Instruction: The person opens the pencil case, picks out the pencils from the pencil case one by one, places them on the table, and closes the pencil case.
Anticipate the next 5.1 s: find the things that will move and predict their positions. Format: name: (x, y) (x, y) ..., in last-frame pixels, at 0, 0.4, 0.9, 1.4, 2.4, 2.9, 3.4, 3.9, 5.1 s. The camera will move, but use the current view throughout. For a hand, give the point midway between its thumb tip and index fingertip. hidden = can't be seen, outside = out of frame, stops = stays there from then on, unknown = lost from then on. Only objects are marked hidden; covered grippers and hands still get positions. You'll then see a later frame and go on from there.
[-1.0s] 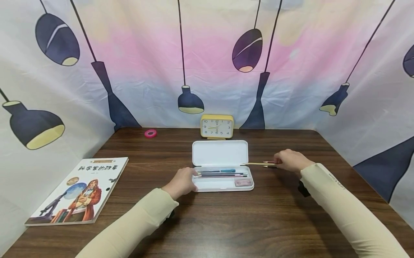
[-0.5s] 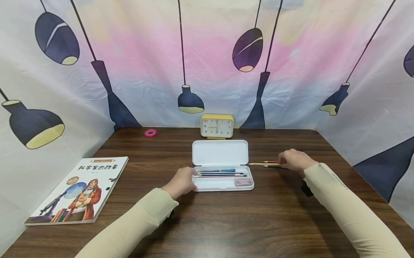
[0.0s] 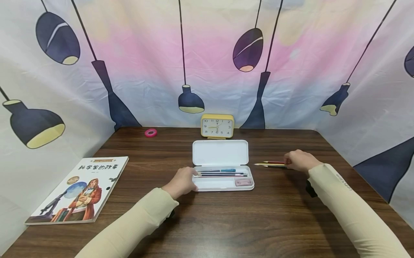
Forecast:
yellow pencil: (277, 165) (281, 167) (285, 168) (288, 170) stops
right hand: (282, 167) (287, 169) (291, 170) (295, 172) (286, 168) (281, 167) (275, 167) (272, 167) (260, 168)

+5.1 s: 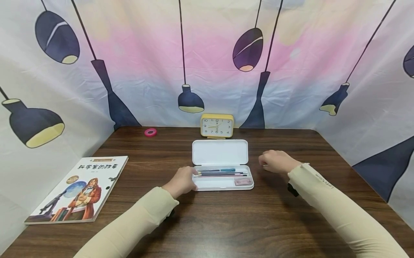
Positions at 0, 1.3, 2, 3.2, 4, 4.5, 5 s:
dark striped pencil with eraser: (223, 173) (223, 173) (223, 173) (222, 172) (234, 168) (242, 166) (247, 167)
right hand: (259, 168) (241, 170) (232, 173) (228, 174) (239, 169) (248, 168) (253, 170)

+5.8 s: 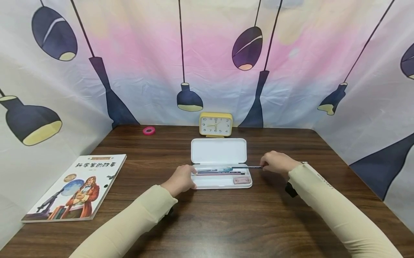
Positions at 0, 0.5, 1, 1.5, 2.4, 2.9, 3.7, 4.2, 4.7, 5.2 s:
dark striped pencil with eraser: (252, 167) (254, 167) (258, 167) (262, 168) (271, 168) (276, 169) (283, 172) stops
right hand: (258, 169) (260, 169) (264, 170) (268, 170) (278, 170) (284, 172) (293, 174) (290, 173) (281, 169) (273, 168)

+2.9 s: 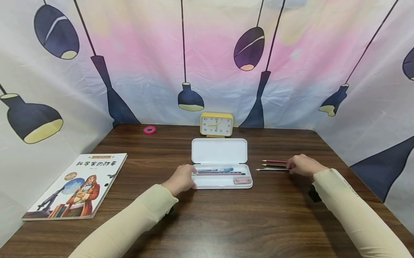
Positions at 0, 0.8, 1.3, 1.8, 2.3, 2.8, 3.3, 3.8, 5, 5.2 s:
dark striped pencil with eraser: (278, 170) (285, 173) stops
right hand: (285, 172) (293, 175) (291, 174) (282, 170) (273, 168) (267, 167) (258, 169) (252, 170) (232, 173) (229, 173)

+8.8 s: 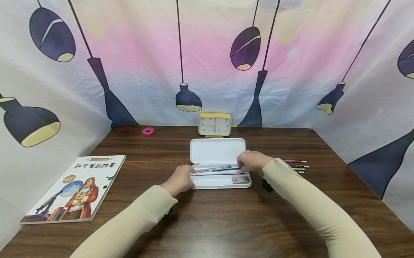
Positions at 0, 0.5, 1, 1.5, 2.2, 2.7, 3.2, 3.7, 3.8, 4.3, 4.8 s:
blue pencil: (230, 169) (236, 168) (244, 169) (250, 168) (259, 169) (264, 170) (271, 171) (276, 172) (277, 172) (280, 173) (284, 175)
right hand: (236, 171) (241, 170) (250, 171) (256, 170) (265, 172) (269, 173) (275, 174) (281, 175) (282, 175) (286, 177) (289, 178)

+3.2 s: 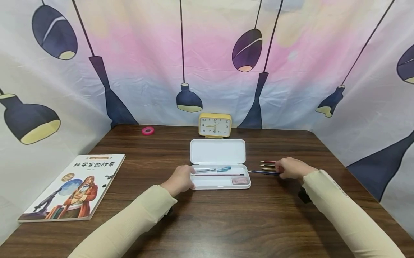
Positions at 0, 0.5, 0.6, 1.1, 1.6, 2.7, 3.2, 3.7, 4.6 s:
blue pencil: (270, 172) (276, 173) (276, 173) (280, 174) (283, 176) (286, 178) stops
right hand: (275, 176) (280, 176) (281, 177) (285, 178) (289, 179) (293, 179) (291, 177) (288, 173) (281, 170)

